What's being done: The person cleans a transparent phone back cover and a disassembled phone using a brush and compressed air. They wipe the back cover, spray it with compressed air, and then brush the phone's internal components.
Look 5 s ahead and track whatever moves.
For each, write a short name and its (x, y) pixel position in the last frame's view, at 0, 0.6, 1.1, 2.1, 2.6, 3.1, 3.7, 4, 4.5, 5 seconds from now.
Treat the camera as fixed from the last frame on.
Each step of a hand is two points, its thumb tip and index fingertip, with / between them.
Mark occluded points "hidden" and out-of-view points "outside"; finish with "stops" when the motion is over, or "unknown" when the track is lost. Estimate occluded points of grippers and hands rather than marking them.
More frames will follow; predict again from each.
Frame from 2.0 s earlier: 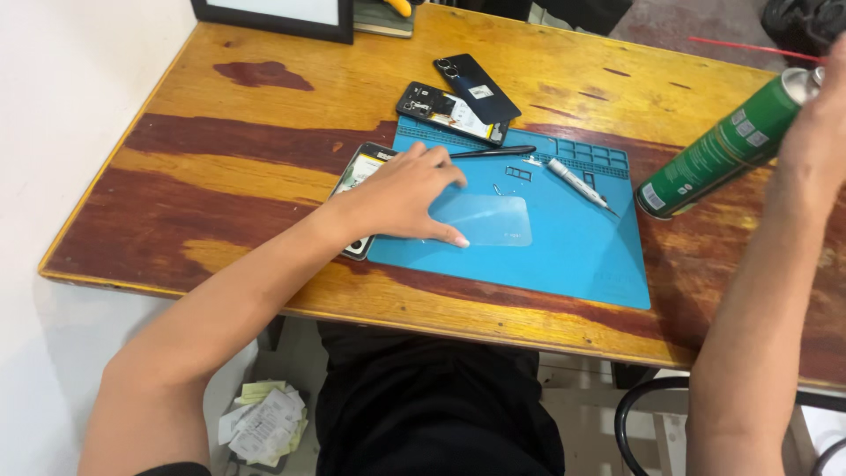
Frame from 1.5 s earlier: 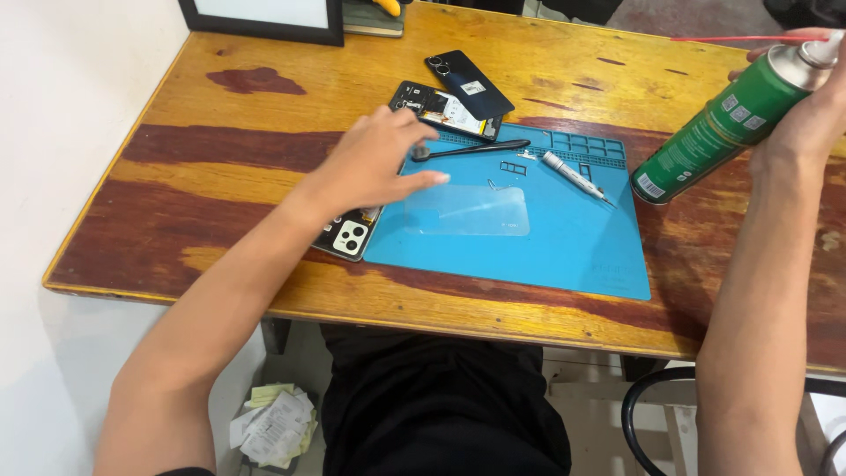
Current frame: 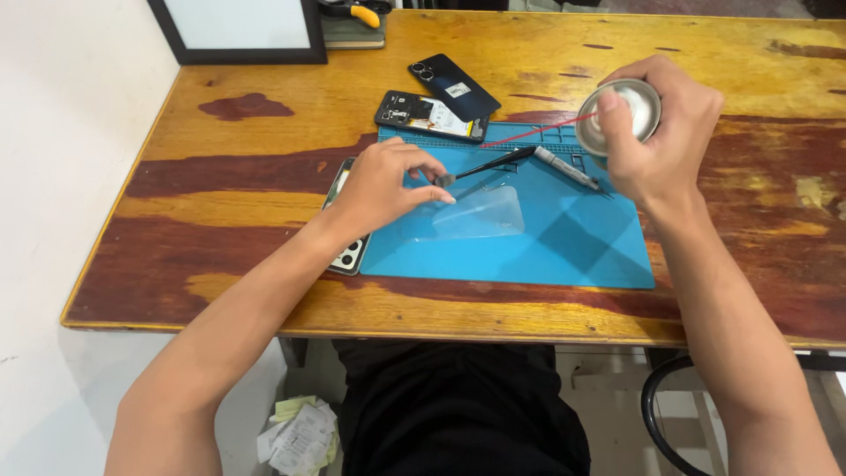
green aerosol spray can: (619, 122) (572, 149) (569, 152) (650, 123) (717, 104) (732, 104) (742, 111) stops
small black brush: (485, 167) (490, 166) (489, 167) (483, 163) (478, 160) (484, 162) (481, 172) (502, 160) (521, 147) (508, 139)
left hand: (451, 204)/(440, 176) (453, 203)/(445, 178) (453, 204)/(443, 178) (448, 178)/(438, 160) (443, 165)/(432, 149) (439, 155)/(427, 138) (440, 165)/(431, 147) (453, 207)/(439, 124) (440, 258)/(444, 188) (444, 252)/(440, 188)
right hand: (605, 96)/(613, 94) (540, 142)/(556, 128) (534, 144)/(551, 132) (698, 51)/(683, 75) (836, 15)/(795, 69) outside/(809, 40) (496, 210)/(500, 152) (512, 174)/(515, 169) (525, 166)/(533, 158) (505, 165)/(517, 155)

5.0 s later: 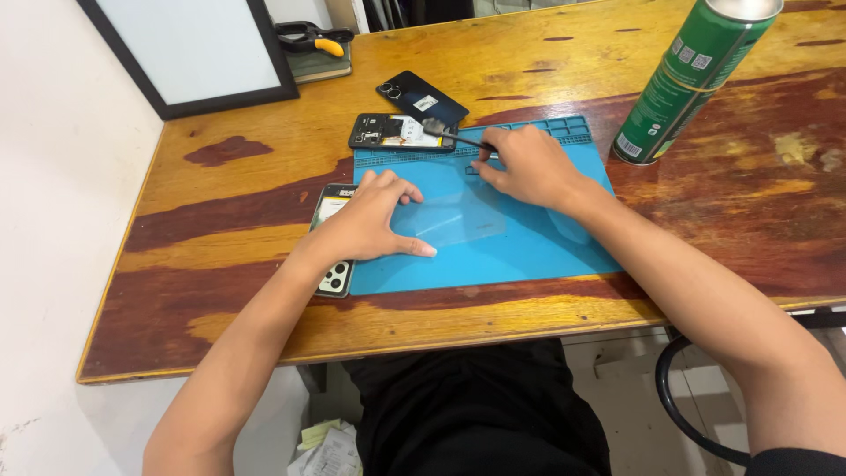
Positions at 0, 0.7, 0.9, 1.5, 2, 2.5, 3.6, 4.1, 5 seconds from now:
small black brush: (476, 143) (504, 102) (492, 157) (490, 218) (490, 218) (490, 201) (519, 196) (515, 201) (497, 239)
transparent phone back cover: (446, 219) (448, 226) (450, 234) (448, 235) (449, 236) (448, 237) (448, 238) (449, 237) (442, 237)
left hand: (429, 261)/(418, 200) (444, 274)/(431, 239) (431, 285)/(433, 214) (411, 277)/(414, 216) (402, 284)/(418, 218) stops
right hand: (475, 168)/(487, 157) (515, 104)/(518, 118) (500, 163)/(505, 159) (494, 217)/(525, 212) (493, 218)/(523, 214) (492, 208)/(523, 201) (524, 204)/(551, 198) (524, 210)/(551, 204) (506, 238)/(534, 227)

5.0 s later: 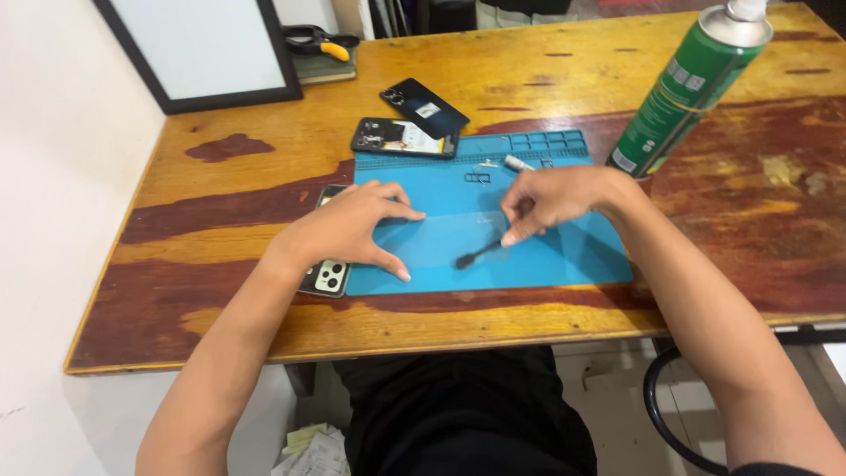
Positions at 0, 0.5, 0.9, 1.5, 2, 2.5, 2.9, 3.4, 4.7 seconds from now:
small black brush: (500, 243) (484, 221) (465, 217) (431, 224) (432, 225) (435, 239) (437, 253) (445, 232) (475, 218)
left hand: (403, 284)/(421, 220) (403, 288)/(419, 223) (411, 283)/(410, 204) (411, 282)/(407, 201) (375, 284)/(406, 223) (373, 278)/(407, 228) (377, 229)/(410, 228) (399, 246)/(404, 220) (398, 247)/(402, 218)
right hand: (509, 242)/(537, 233) (489, 224)/(526, 216) (469, 225)/(500, 221) (435, 227)/(457, 226) (433, 235)/(448, 227) (439, 245)/(461, 239) (442, 258)/(470, 251) (445, 246)/(470, 239) (476, 234)/(507, 227)

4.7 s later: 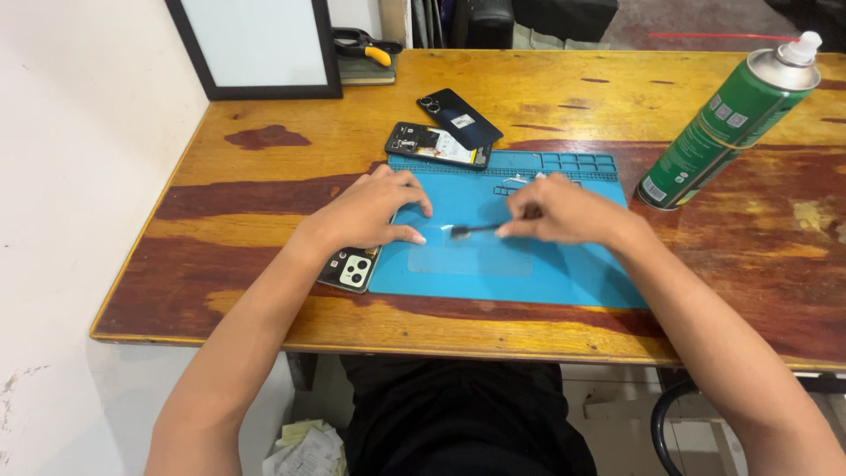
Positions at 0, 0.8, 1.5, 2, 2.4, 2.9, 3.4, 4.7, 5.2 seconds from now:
small black brush: (498, 226) (513, 229) (498, 254) (498, 260) (500, 252) (515, 257) (557, 234) (497, 243) (495, 238)
left hand: (420, 247)/(426, 219) (419, 273)/(424, 217) stops
right hand: (498, 241)/(529, 238) (512, 239)/(547, 232) (503, 261)/(537, 250) (499, 261)/(543, 251) (502, 257)/(546, 249) (522, 258)/(566, 247) (560, 238)/(603, 225) (501, 246)/(545, 236) (496, 241)/(541, 232)

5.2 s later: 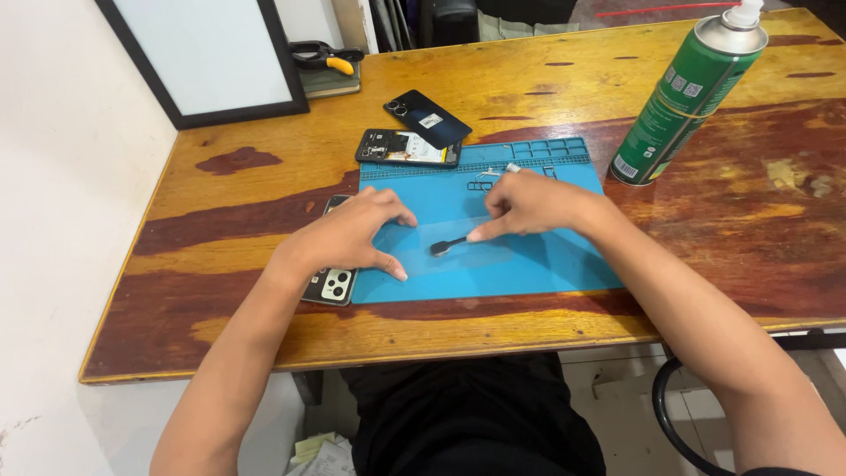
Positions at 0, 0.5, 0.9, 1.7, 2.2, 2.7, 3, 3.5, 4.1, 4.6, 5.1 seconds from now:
small black brush: (475, 237) (472, 228) (468, 223) (452, 221) (441, 219) (427, 232) (442, 234) (445, 248) (464, 243) (461, 238) (467, 234)
transparent phone back cover: (449, 246) (448, 247) (447, 248) (444, 247) (443, 247) (441, 247) (443, 249) (448, 274) (450, 270) (455, 249) (454, 242)
left hand: (399, 285)/(412, 225) (401, 283)/(415, 223) (400, 285)/(415, 227) (397, 285)/(402, 224) (398, 286)/(411, 212) (395, 286)/(409, 213) (396, 285)/(411, 213) (388, 278)/(410, 234) (393, 280)/(404, 236) (411, 283)/(382, 248) (406, 295)/(424, 231)
right hand: (476, 240)/(520, 225) (472, 233)/(518, 220) (468, 232)/(512, 219) (447, 231)/(478, 222) (426, 228)/(460, 218) (419, 243)/(450, 227) (436, 242)/(466, 229) (447, 253)/(486, 237) (463, 251)/(510, 230) (457, 245)/(508, 228) (459, 244)/(506, 231)

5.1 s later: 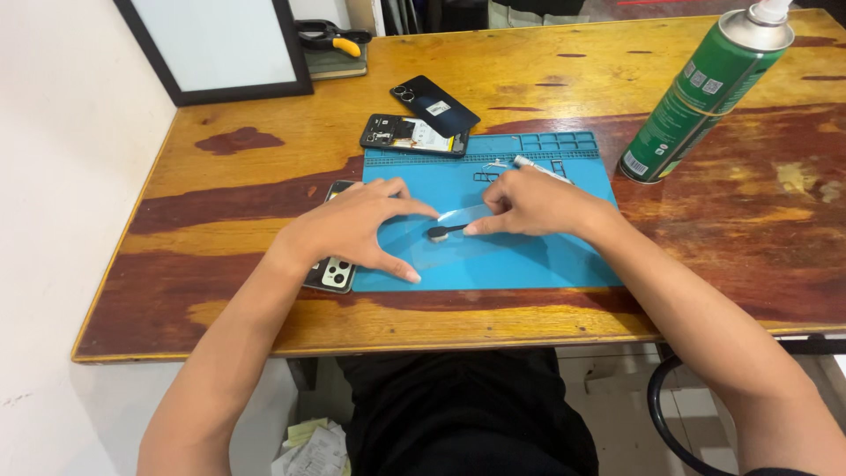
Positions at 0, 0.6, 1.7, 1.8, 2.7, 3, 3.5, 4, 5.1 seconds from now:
small black brush: (475, 226) (448, 248) (498, 236) (522, 219) (531, 225) (540, 227) (551, 222) (530, 159) (462, 227)
left hand: (411, 286)/(431, 221) (403, 291)/(429, 238) (413, 273)/(428, 240) (416, 273)/(430, 231) (418, 275)/(419, 223) (420, 276)/(421, 224) (422, 276)/(422, 224) (429, 256)/(421, 230) (424, 265)/(431, 202)
right hand: (466, 236)/(515, 225) (450, 259)/(497, 241) (500, 245)/(547, 221) (524, 231)/(569, 211) (529, 225)/(575, 212) (539, 225)/(583, 211) (553, 223)/(596, 209) (539, 168)/(571, 177) (467, 235)/(506, 227)

